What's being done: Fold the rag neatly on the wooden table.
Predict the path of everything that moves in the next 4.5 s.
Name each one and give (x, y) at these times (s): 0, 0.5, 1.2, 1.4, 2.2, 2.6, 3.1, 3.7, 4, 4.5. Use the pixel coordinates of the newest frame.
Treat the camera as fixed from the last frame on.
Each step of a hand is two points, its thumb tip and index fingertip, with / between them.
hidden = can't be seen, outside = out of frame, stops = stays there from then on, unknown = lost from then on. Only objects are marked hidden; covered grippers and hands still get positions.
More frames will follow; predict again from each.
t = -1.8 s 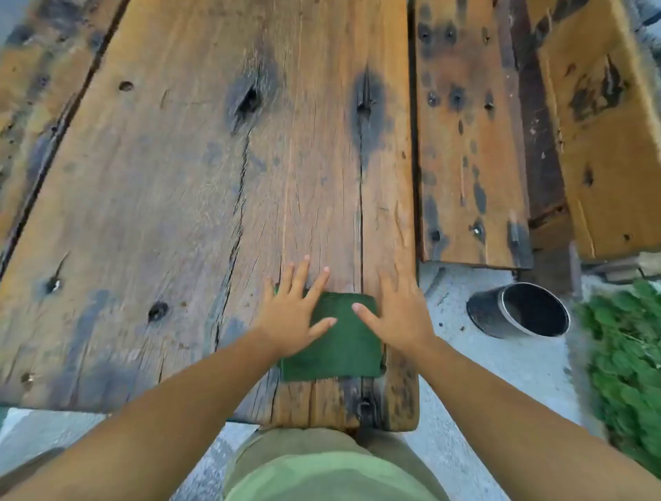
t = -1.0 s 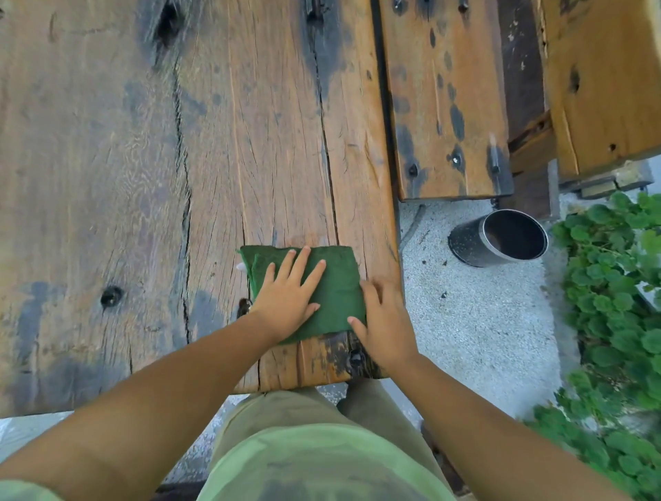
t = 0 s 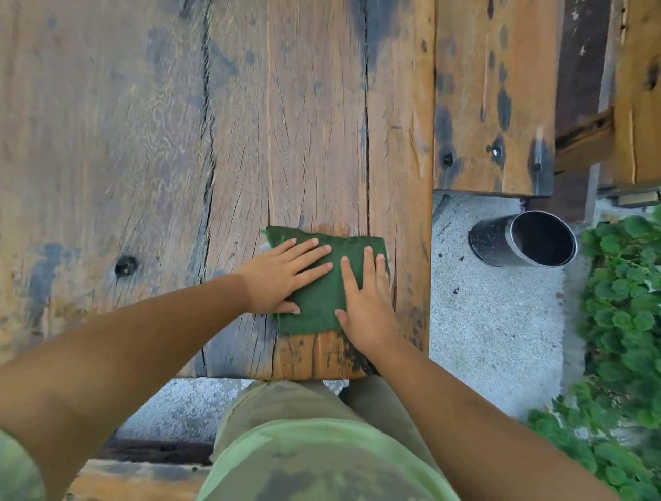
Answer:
green rag: (325, 286) (338, 274) (353, 265) (352, 261) (350, 270) (352, 253) (356, 229) (357, 251) (355, 257) (358, 258)
left hand: (302, 309)/(328, 258) (339, 317)/(326, 262) (385, 300)/(338, 272) (384, 298)/(337, 268) (343, 227)/(340, 210) (328, 208)/(347, 193) (334, 177)/(336, 169) (319, 256)/(325, 252) (313, 291)/(329, 275) (328, 287)/(330, 281)
right hand: (338, 306)/(349, 253) (366, 289)/(336, 235) (378, 254)/(319, 238) (379, 246)/(329, 210) (386, 227)/(385, 219) (382, 206)/(384, 199) (392, 186)/(396, 179) (391, 264)/(390, 254) (391, 282)/(391, 270) (393, 290)/(388, 270)

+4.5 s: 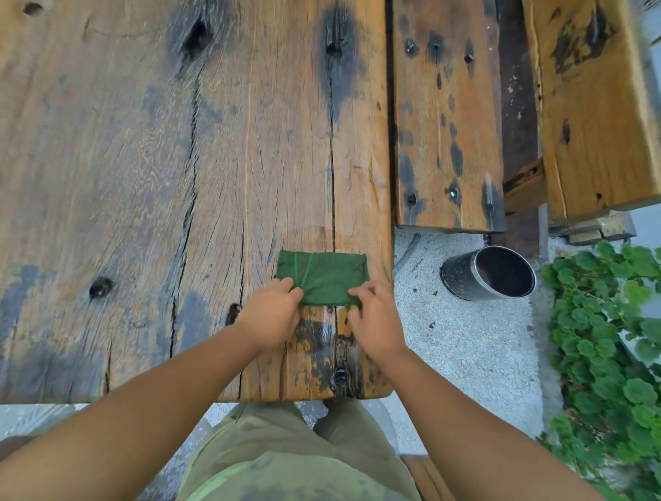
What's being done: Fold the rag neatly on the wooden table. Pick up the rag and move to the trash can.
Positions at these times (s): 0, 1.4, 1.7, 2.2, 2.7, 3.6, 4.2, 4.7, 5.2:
green rag: (324, 278) (314, 279) (314, 280) (313, 262) (311, 265) (311, 282) (312, 281) (311, 270) (303, 197)
left hand: (295, 304)/(298, 300) (276, 277)/(278, 284) (295, 248)/(286, 239) (291, 228)/(292, 221) (294, 243)/(307, 238) (298, 278)/(293, 271) (298, 277)/(303, 251) (298, 262)/(293, 256) (279, 168)/(282, 140)
right hand: (357, 306)/(353, 290) (329, 242)/(333, 231) (326, 248)/(336, 237) (332, 233)/(336, 226) (328, 240)/(331, 228) (323, 281)/(337, 262) (327, 276)/(334, 254) (328, 261)/(330, 257) (331, 168)/(334, 168)

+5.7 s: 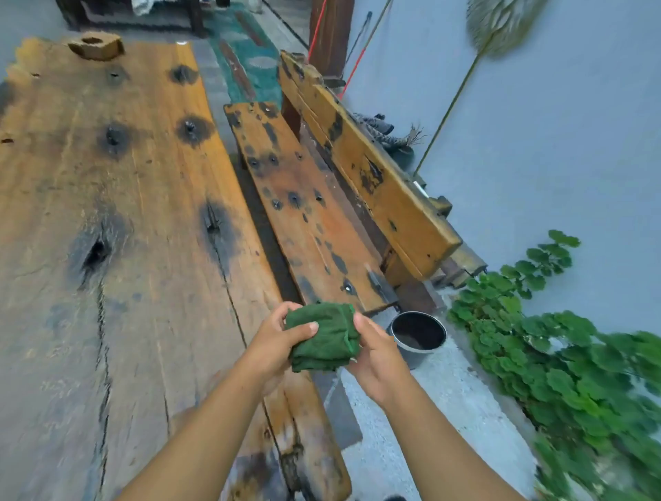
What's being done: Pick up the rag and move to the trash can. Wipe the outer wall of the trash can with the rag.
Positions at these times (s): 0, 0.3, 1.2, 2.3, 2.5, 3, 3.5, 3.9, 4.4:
green rag: (323, 336) (466, 337) (494, 323) (444, 364) (444, 362) (438, 365) (437, 370) (436, 376) (436, 365)
black trash can with silver rim: (415, 337) (415, 337) (415, 337) (415, 337) (415, 337) (415, 337) (409, 341) (411, 350) (405, 370)
left hand: (319, 328)/(310, 319) (473, 329)/(463, 318) (496, 318)/(489, 311) (450, 356)/(454, 349) (451, 356)/(453, 345) (443, 348)/(433, 346) (409, 349)/(410, 346) (418, 341)/(419, 344) (416, 339)/(413, 339)
right hand: (354, 316)/(336, 317) (486, 334)/(446, 327) (530, 331)/(491, 316) (447, 356)/(441, 347) (448, 354)/(441, 345) (444, 359)/(436, 354) (442, 366)/(436, 361) (442, 372)/(436, 366) (439, 361)/(436, 358)

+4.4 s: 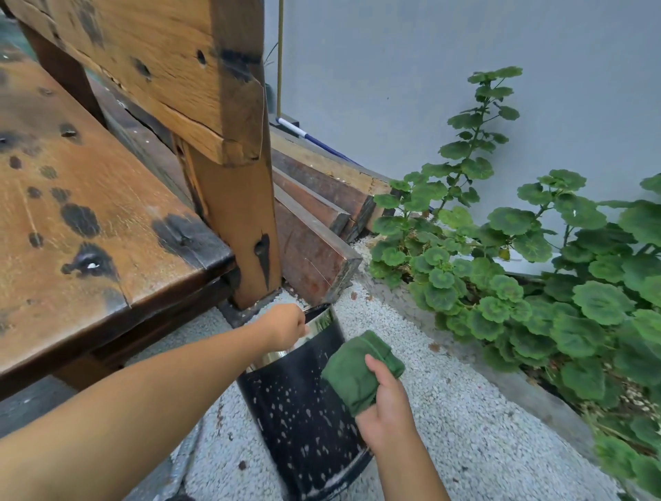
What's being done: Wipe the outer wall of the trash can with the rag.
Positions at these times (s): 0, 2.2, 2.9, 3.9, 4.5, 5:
green rag: (359, 371) (293, 332) (322, 439) (314, 358) (323, 402) (332, 440)
black trash can with silver rim: (305, 408) (311, 400) (313, 388) (330, 417) (319, 395) (318, 390)
left hand: (304, 328)/(290, 330) (279, 303)/(283, 305) (291, 321)/(301, 313) (319, 316)/(321, 318) (326, 308)/(318, 312) (329, 307)/(309, 316)
right hand: (361, 359)/(356, 354) (312, 348)/(294, 321) (346, 465)/(311, 425) (344, 370)/(313, 342) (347, 432)/(319, 391) (361, 471)/(327, 430)

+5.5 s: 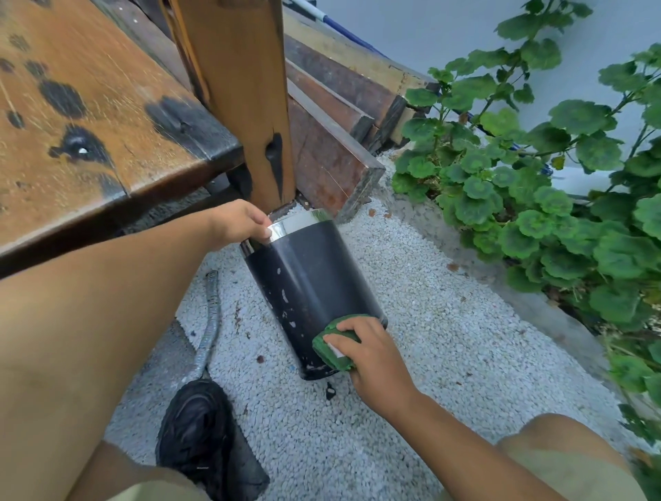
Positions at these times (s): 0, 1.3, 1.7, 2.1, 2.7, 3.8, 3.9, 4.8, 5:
green rag: (338, 343) (326, 302) (334, 342) (335, 358) (336, 270) (338, 355) (341, 354) (298, 252) (301, 258)
black trash can with silver rim: (312, 291) (306, 304) (307, 305) (308, 302) (302, 322) (299, 311) (300, 309) (298, 314) (300, 309)
left hand: (271, 235)/(270, 241) (319, 220)/(334, 215) (296, 230)/(302, 236) (309, 220)/(291, 233) (336, 231)/(317, 241) (321, 223)/(307, 235) (319, 224)/(308, 233) (304, 216)/(302, 229) (305, 225)/(308, 230)
right hand: (356, 372)/(329, 340) (345, 319)/(321, 287) (351, 359)/(327, 330) (349, 365)/(326, 349) (359, 279)/(332, 256) (348, 377)/(329, 345) (352, 372)/(333, 343) (323, 263)/(300, 243) (322, 271)/(303, 253)

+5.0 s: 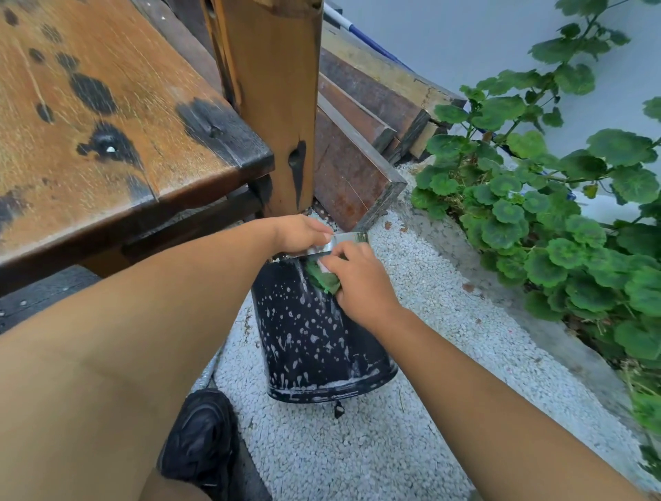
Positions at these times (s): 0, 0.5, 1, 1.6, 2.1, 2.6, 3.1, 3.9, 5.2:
green rag: (323, 273) (353, 362) (373, 353) (324, 290) (346, 362) (358, 385) (334, 300) (361, 383) (346, 277)
black trash can with silver rim: (318, 324) (322, 318) (326, 326) (329, 339) (325, 317) (326, 324) (332, 348) (326, 320) (338, 343)
left hand: (329, 238)/(331, 243) (304, 243)/(337, 236) (327, 252)/(325, 264) (341, 257)/(343, 269) (315, 256)/(332, 242) (319, 255)/(300, 267) (344, 267)/(339, 277) (306, 255)/(322, 244) (340, 253)/(348, 253)
right hand: (344, 288)/(325, 267) (369, 371)/(342, 344) (388, 357)/(362, 338) (348, 304)/(321, 273) (364, 374)/(338, 344) (373, 388)/(347, 371) (349, 303)/(332, 279) (371, 385)/(349, 371) (364, 280)/(335, 260)

